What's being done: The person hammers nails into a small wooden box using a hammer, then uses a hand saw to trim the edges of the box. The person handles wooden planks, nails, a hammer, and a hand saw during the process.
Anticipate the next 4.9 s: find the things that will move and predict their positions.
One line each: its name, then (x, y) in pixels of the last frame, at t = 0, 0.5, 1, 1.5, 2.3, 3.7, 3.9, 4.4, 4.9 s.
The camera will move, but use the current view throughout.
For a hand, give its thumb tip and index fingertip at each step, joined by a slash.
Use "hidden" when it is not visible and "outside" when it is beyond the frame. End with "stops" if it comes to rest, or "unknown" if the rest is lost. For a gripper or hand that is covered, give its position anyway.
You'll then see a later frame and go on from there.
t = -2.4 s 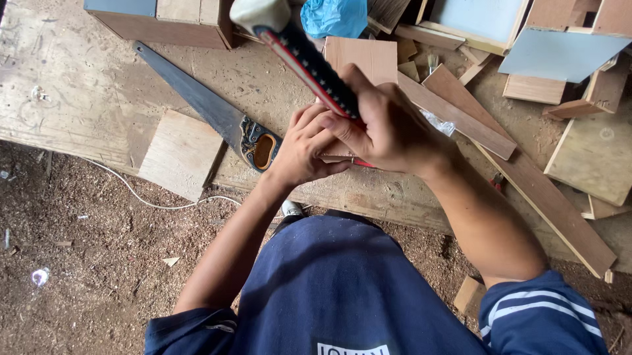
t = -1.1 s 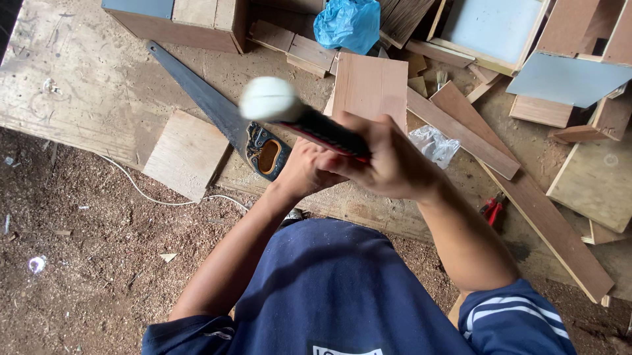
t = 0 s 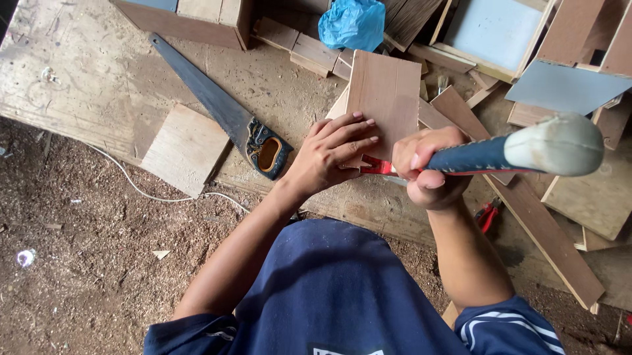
red claw hammer with stars-and-stripes grip: (444, 161) (423, 143) (421, 146) (455, 160) (427, 182) (447, 235) (426, 196) (384, 94) (367, 96)
pinkish rectangular plywood panel: (383, 108) (377, 104) (371, 104) (379, 104) (370, 117) (374, 124) (372, 122) (358, 129) (350, 124)
left hand: (356, 175)/(376, 136) (361, 169)/(369, 131) (363, 166)/(368, 132) (358, 166)/(371, 133) (378, 82)/(370, 44) (378, 80)/(376, 60) (372, 84)/(373, 62) (386, 82)/(382, 66) (375, 87)/(385, 72)
right hand: (431, 185)/(421, 157) (391, 152)/(397, 145) (380, 134)/(400, 157) (417, 140)/(419, 166) (376, 186)/(402, 185) (415, 216)/(414, 225) (370, 221)/(399, 202) (360, 130)/(372, 131) (367, 140)/(364, 142)

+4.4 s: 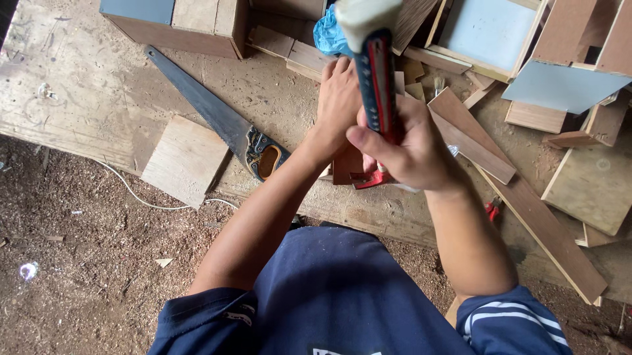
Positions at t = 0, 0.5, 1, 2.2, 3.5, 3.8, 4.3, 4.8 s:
red claw hammer with stars-and-stripes grip: (377, 99) (360, 101) (386, 188) (483, 159) (448, 171) (435, 160) stops
pinkish rectangular plywood panel: (355, 133) (347, 128) (348, 134) (350, 118) (352, 113) stops
clear plastic bag of nails: (441, 148) (441, 148) (441, 148) (441, 148) (441, 148) (520, 162) (458, 163) (435, 173)
left hand: (381, 86)/(377, 70) (371, 92)/(380, 76) (371, 94)/(365, 83) (344, 83)/(335, 46) (454, 181)/(451, 165) (443, 165)/(439, 154) (437, 165)/(434, 156) (439, 166)/(438, 152)
right hand: (355, 134)/(367, 135) (362, 144)/(359, 146) (367, 213)/(364, 195) (440, 159)/(442, 173) (442, 197)/(450, 175) (453, 177)/(437, 178) (417, 175)/(420, 168) (423, 177)/(423, 182)

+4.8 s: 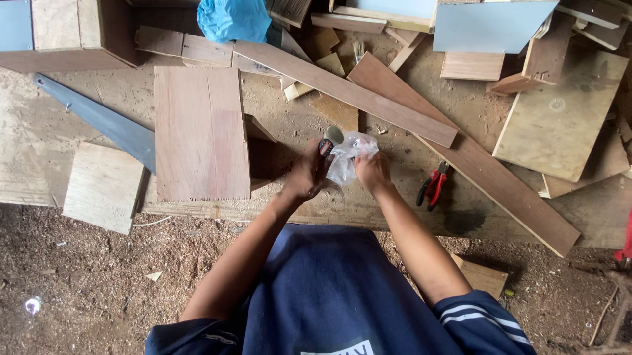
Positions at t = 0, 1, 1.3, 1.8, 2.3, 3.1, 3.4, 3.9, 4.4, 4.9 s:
red claw hammer with stars-and-stripes grip: (323, 153) (315, 157) (313, 166) (302, 187) (305, 195) (335, 208) (323, 207) (346, 176) (264, 174) (245, 150)
small open wooden box frame: (263, 153) (263, 153) (263, 153) (263, 153) hidden hidden hidden hidden hidden (238, 170)
clear plastic bag of nails: (351, 156) (346, 156) (322, 162) stops
small metal nail: hidden (347, 162) (310, 175) (301, 184) hidden hidden hidden hidden (265, 239) hidden
left hand: (332, 157)/(330, 140) (323, 159)/(317, 141) (321, 187)/(313, 149) (305, 200)/(305, 175) (306, 201)/(313, 187) (322, 217)/(322, 212) (321, 218)/(324, 213) (316, 219)/(321, 213) (258, 244)/(252, 235) (152, 121)/(159, 124)
right hand: (357, 155)/(361, 159) (347, 167)/(345, 164) (314, 182)/(314, 176) (307, 189)/(306, 182) (303, 200)/(305, 183) (347, 224)/(353, 221) (330, 214)/(337, 221) (330, 197)/(339, 201) (257, 225)/(275, 210) (227, 197)/(254, 185)

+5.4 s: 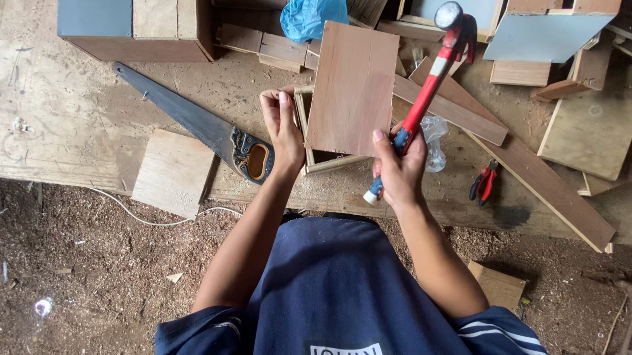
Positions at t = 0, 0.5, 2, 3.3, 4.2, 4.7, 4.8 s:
red claw hammer with stars-and-stripes grip: (423, 104) (399, 95) (390, 94) (391, 94) (392, 94) (396, 91) (399, 91)
pinkish rectangular plywood panel: (353, 89) (334, 103) (326, 108) (327, 107) stops
left hand: (283, 94)/(286, 97) (282, 90)/(281, 95) (281, 109)/(281, 109) (286, 104)/(284, 106) (301, 119)/(295, 123) stops
right hand: (378, 134)/(393, 136) (368, 135)/(381, 131) (364, 135)/(377, 130) (360, 140)/(379, 128) stops

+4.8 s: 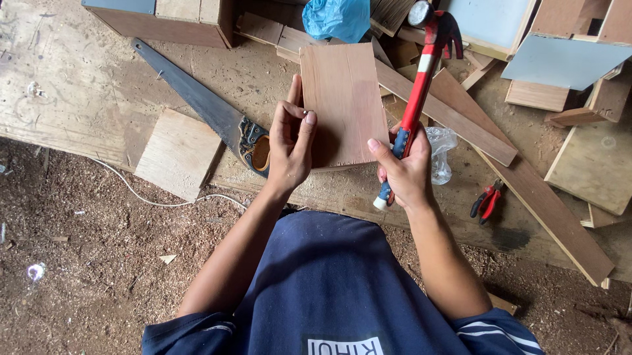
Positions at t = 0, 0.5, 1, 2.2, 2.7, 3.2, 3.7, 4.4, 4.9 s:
red claw hammer with stars-and-stripes grip: (416, 101) (418, 104) (418, 101) (410, 105) (425, 104) (423, 105) (422, 106) (426, 109) (441, 156)
small metal nail: (305, 113) (309, 113) (309, 113) (323, 117) (349, 152) (347, 153) (347, 153) (348, 157) (348, 164)
left hand: (310, 114)/(306, 118) (313, 114)/(307, 119) (312, 116)/(306, 120) (322, 119)/(314, 119) (344, 165)/(346, 159) (344, 166)/(344, 159) (342, 166)/(345, 157) (343, 166)/(345, 160) (342, 170)/(341, 166)
right hand: (371, 142)/(394, 134) (374, 144)/(395, 135) (376, 140)/(396, 133) (378, 140)/(396, 132) (405, 133)/(404, 136) (405, 133)/(403, 132) (405, 135)/(399, 131) (407, 146)/(407, 141) (454, 181)/(464, 175)

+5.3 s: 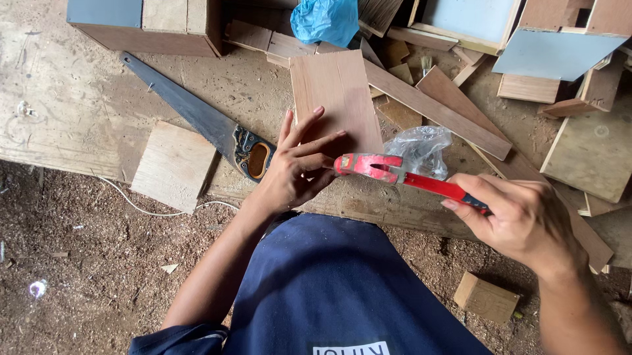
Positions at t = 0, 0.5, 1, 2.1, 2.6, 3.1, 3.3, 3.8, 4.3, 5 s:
red claw hammer with stars-and-stripes grip: (430, 184) (443, 186) (430, 189) (432, 184) (429, 187) (429, 185) (428, 183) (427, 182) (426, 179) (417, 173)
left hand: (334, 176)/(333, 170) (337, 177)/(338, 172) (336, 178)/(338, 173) (340, 183)/(333, 162) (338, 183)/(328, 122) (338, 178)/(323, 118) (339, 178)/(323, 119) (339, 178)/(323, 119) (339, 176)/(324, 119) (335, 175)/(336, 129)
right hand: (450, 206)/(457, 184) (451, 203)/(461, 184) (455, 210)/(459, 192) (446, 205)/(453, 183) (447, 207)/(451, 185) (443, 207)/(451, 185) (444, 206)/(450, 184) (444, 204)/(452, 182) (443, 202)/(449, 181) (439, 203)/(442, 197)

